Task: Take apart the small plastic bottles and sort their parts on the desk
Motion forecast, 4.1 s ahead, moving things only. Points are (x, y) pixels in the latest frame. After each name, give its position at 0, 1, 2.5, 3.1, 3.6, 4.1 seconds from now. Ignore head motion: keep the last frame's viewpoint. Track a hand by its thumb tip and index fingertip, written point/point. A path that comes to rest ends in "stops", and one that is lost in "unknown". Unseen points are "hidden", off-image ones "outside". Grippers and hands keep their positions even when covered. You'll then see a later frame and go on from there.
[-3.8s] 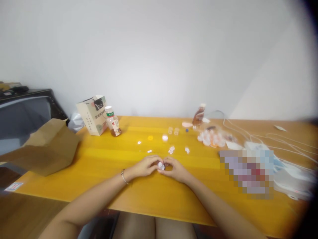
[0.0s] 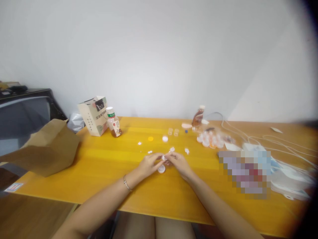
right hand: (165, 155)/(165, 158) (172, 152)/(173, 153) (167, 155)/(163, 155) (165, 157)/(164, 158) (165, 157)/(165, 159) (166, 156)/(167, 158)

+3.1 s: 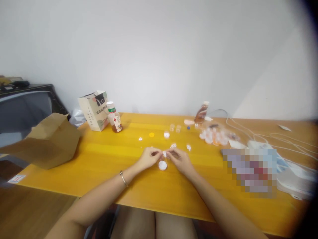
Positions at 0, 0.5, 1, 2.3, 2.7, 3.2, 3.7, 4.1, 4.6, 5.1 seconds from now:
small white plastic insert: (164, 154) (165, 154) (166, 153) (161, 146) (162, 146) (165, 151) (195, 144) (193, 148) stops
left hand: (163, 153)/(165, 157) (163, 153)/(165, 158) (165, 156)/(167, 150) (159, 149)/(160, 149) (160, 150)/(160, 150) (164, 154)/(166, 155) (162, 158)/(164, 154) (161, 173)/(163, 162) stops
right hand: (167, 153)/(165, 154) (167, 152)/(166, 154) (167, 151)/(168, 153) (178, 145)/(177, 147) (176, 146)/(175, 146) (167, 151)/(166, 149) (196, 144)/(195, 144) (195, 147)/(195, 148) (178, 149)/(180, 149) (163, 168)/(162, 161)

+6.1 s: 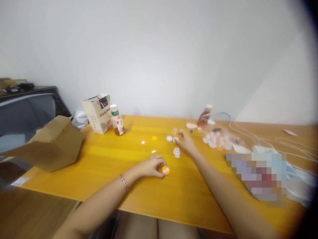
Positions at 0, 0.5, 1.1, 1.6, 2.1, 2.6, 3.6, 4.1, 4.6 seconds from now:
left hand: (164, 175)/(166, 168) (165, 173)/(164, 166) (164, 171)/(163, 171) (163, 168)/(163, 168) (153, 153)/(152, 156) (162, 160)/(162, 161) (168, 166)/(166, 167) (150, 151)/(149, 154) (154, 152)/(152, 155)
right hand: (175, 140)/(176, 136) (167, 178)/(165, 166) (165, 175)/(164, 169) stops

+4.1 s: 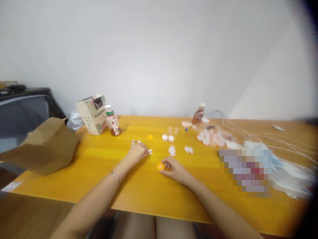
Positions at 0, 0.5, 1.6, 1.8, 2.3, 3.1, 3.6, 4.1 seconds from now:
left hand: (146, 150)/(145, 153) (150, 151)/(148, 154) (159, 165)/(160, 166) (160, 166)/(160, 166) (159, 160)/(159, 162) (139, 151)/(138, 153) (139, 148)/(140, 151) (158, 163)/(160, 163)

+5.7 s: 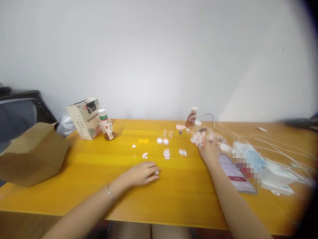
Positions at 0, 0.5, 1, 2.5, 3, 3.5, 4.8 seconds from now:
small white plastic plug: (157, 173) (157, 176) (129, 144) stops
clear plastic cap: hidden hidden hidden (160, 169) (158, 168) (159, 169) (175, 133)
left hand: (159, 178)/(160, 174) (158, 175)/(158, 176) (129, 144)/(130, 145) (160, 179)/(158, 171) stops

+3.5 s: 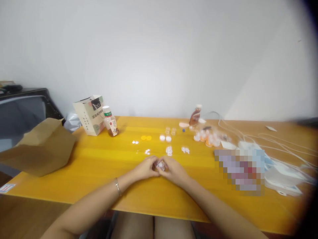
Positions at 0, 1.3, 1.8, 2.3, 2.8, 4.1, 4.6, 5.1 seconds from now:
clear plastic cap: (161, 164) (178, 131) stops
small white plastic insert: hidden (160, 166) (160, 168) (166, 163) (168, 157) (162, 157) stops
left hand: (160, 173)/(159, 168) (162, 174)/(161, 166) (161, 173)/(158, 169) (162, 175)/(159, 169) (165, 176)/(160, 164) (160, 158)/(163, 156) stops
right hand: (159, 168)/(159, 164) (178, 133)/(179, 130) (160, 169)/(159, 169) (166, 165)/(163, 166) (167, 158)/(165, 151) (163, 155)/(160, 155) (164, 153)/(162, 154) (163, 153)/(164, 155)

